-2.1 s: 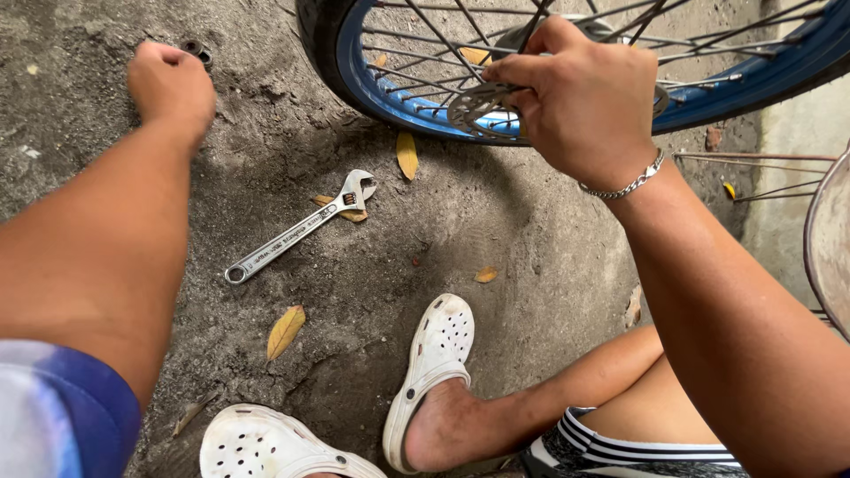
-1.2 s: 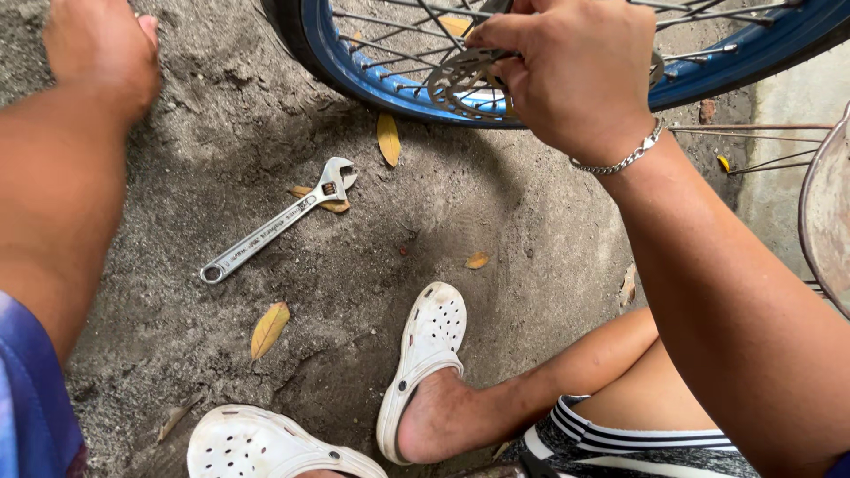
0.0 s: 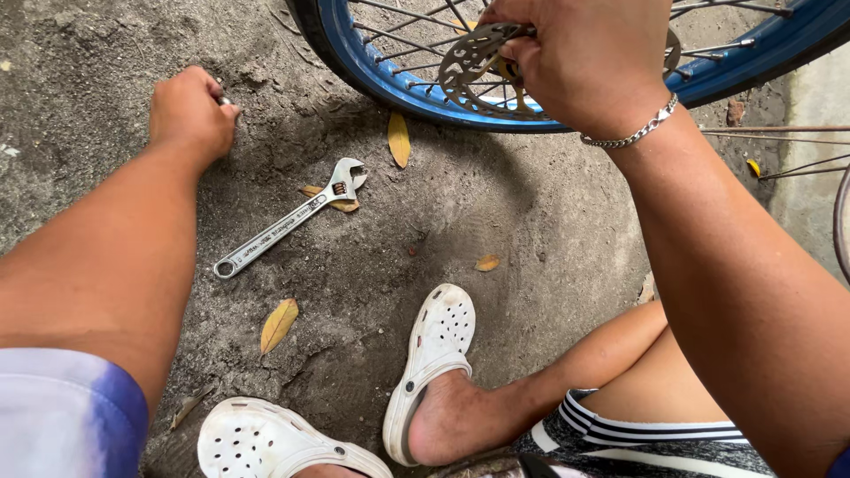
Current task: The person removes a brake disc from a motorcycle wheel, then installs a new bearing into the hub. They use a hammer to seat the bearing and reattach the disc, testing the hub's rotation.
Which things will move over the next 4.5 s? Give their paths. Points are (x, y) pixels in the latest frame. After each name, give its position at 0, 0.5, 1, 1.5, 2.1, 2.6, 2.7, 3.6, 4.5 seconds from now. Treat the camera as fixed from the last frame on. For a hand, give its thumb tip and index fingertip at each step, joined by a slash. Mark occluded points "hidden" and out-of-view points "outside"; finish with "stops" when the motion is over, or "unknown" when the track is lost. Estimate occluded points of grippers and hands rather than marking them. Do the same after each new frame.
blue-rimmed motorcycle wheel with brake disc: (564, 33) (580, 40) (582, 55) (577, 66) (569, 113) (474, 158) (446, 158) hidden hidden
silver adjustable wrench: (292, 219) (292, 219) (355, 202) (355, 195) (311, 208) (189, 268) (141, 307) outside outside
small metal nuts and spacers: (223, 100) (312, 191) hidden hidden hidden hidden hidden hidden hidden
left hand: (235, 112)/(216, 100) (316, 174)/(313, 179) (341, 219)/(332, 200) (341, 215)/(325, 215) (330, 211)/(314, 204) (221, 343)/(198, 269) (162, 393)/(116, 300) unknown
right hand: (516, 50)/(502, 20) (530, 63)/(521, 36) (531, 68)/(520, 50) (517, 85)/(505, 71) (480, 142)/(485, 136) (412, 194)/(410, 172) (377, 208)/(371, 186) unknown

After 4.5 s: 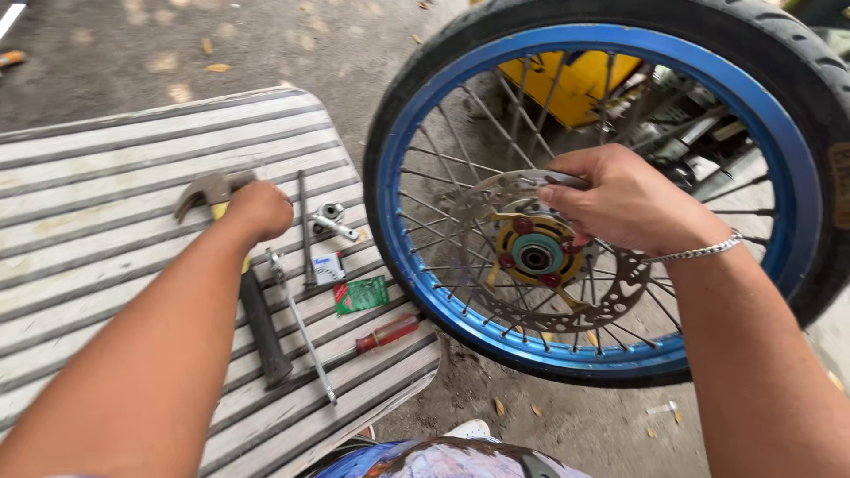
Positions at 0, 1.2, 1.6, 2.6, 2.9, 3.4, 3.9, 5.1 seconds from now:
blue-rimmed motorcycle wheel with brake disc: (598, 193) (603, 197) (657, 245) outside outside outside outside outside
left hand: (286, 206)/(280, 211) (304, 186)/(297, 165) (339, 248)/(321, 228) outside outside outside outside outside
right hand: (533, 188)/(540, 198) (542, 203)/(544, 217) (565, 204)/(567, 215) outside outside (12, 297)/(24, 309) outside outside

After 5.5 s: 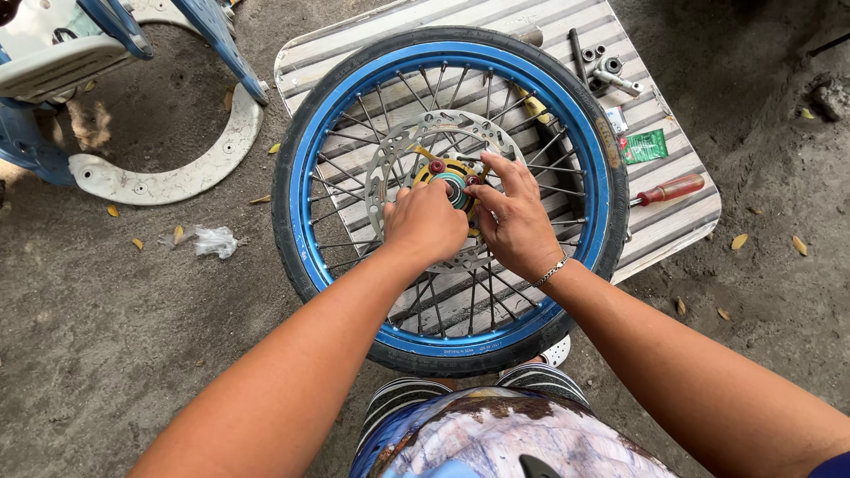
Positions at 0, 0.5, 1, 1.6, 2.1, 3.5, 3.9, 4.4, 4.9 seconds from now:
blue-rimmed motorcycle wheel with brake disc: (449, 199) (449, 199) (449, 199) (449, 199) (449, 199) (416, 170) (333, 50) outside (587, 173)
left hand: (453, 216)/(446, 194) (459, 223)/(441, 196) (445, 227)/(442, 200) (449, 215)/(442, 196) (459, 235)/(440, 187) (292, 178)/(273, 189) outside outside (589, 300)/(628, 250)
right hand: (480, 209)/(468, 192) (480, 209)/(466, 191) (479, 213)/(465, 195) (497, 211)/(469, 207) (511, 227)/(493, 206) (395, 170)/(418, 195) (367, 26)/(367, 61) outside outside/(763, 128)

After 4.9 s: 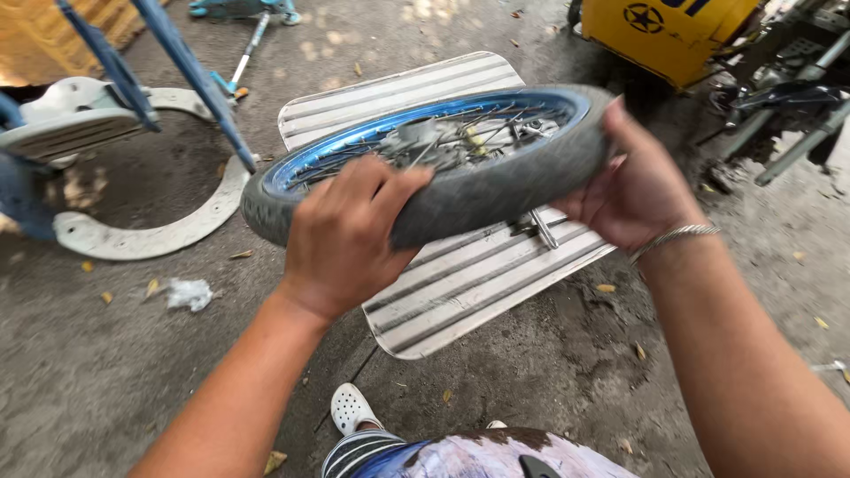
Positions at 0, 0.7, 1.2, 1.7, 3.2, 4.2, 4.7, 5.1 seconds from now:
blue-rimmed motorcycle wheel with brake disc: (432, 159) (404, 229) (400, 219) stops
claw hammer with yellow and black handle: (468, 166) (468, 166) (468, 166) (468, 166) (519, 145) (462, 109) (483, 107) (483, 107)
left hand: (428, 232)/(424, 176) (400, 363)/(388, 311) (322, 281)/(277, 292) (395, 248)/(366, 211) (417, 239)/(387, 170) (416, 235)/(361, 208) (405, 244)/(370, 217) (395, 261)/(368, 215)
right hand: (616, 104)/(554, 140) (500, 285)/(484, 304) (482, 301)/(467, 320) (525, 180)/(525, 189) (483, 128)/(492, 141) (455, 120)/(445, 107) (453, 158)/(443, 157) (406, 218)/(400, 200)

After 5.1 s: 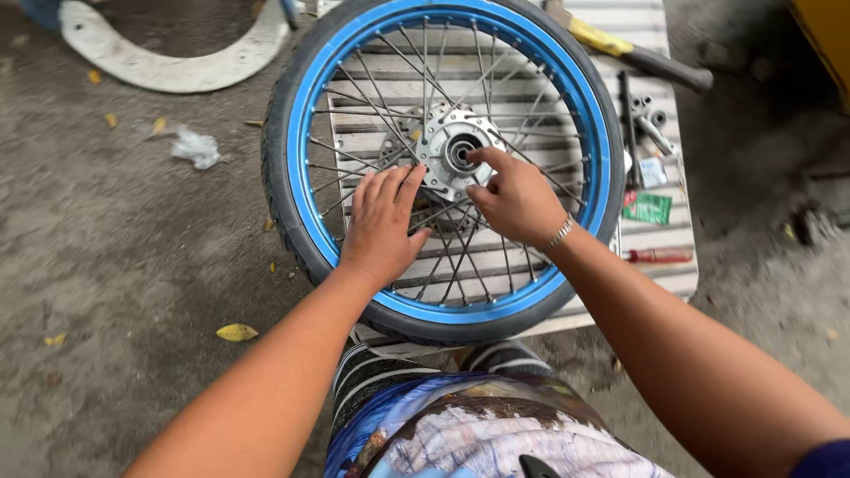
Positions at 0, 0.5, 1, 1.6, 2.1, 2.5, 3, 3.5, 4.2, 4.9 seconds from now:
left hand: (433, 232)/(422, 164) (425, 228)/(414, 164) (430, 231)/(421, 169) (435, 228)/(423, 167) (446, 226)/(427, 166) (468, 212)/(466, 163) (462, 211)/(453, 182) (463, 210)/(455, 178) (466, 210)/(455, 176) (466, 206)/(457, 194)
right hand: (469, 190)/(470, 160) (465, 185)/(463, 158) (479, 193)/(467, 162) (480, 193)/(467, 162) (483, 195)/(470, 162) (513, 218)/(518, 188) stops

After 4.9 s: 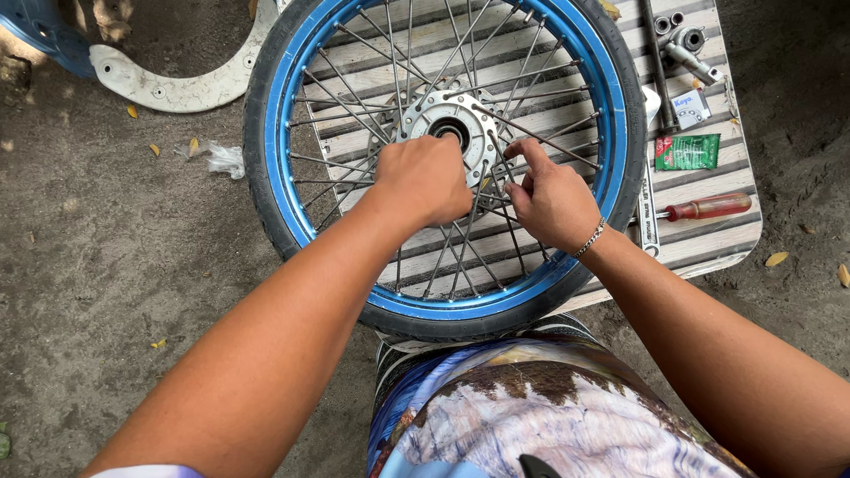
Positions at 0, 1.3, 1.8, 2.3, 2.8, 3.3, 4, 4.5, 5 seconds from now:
blue-rimmed motorcycle wheel with brake disc: (445, 143) (445, 143) (445, 143) (445, 143) (445, 143) (445, 143) (451, 114) (459, 132) (478, 94)
left hand: (451, 187)/(443, 173) (455, 198)/(442, 148) (440, 214)/(428, 168) (372, 217)/(364, 217) (397, 307)/(392, 231) (435, 334)/(417, 231) (447, 319)/(463, 255) (442, 311)/(470, 246) (429, 313)/(474, 193)
right hand: (510, 188)/(511, 153) (512, 188)/(510, 153) (510, 187)/(510, 155) (506, 197)/(510, 144) (490, 237)/(488, 217) (509, 277)/(509, 246) (607, 255)/(556, 226) (596, 260)/(562, 225) (652, 246)/(638, 180)

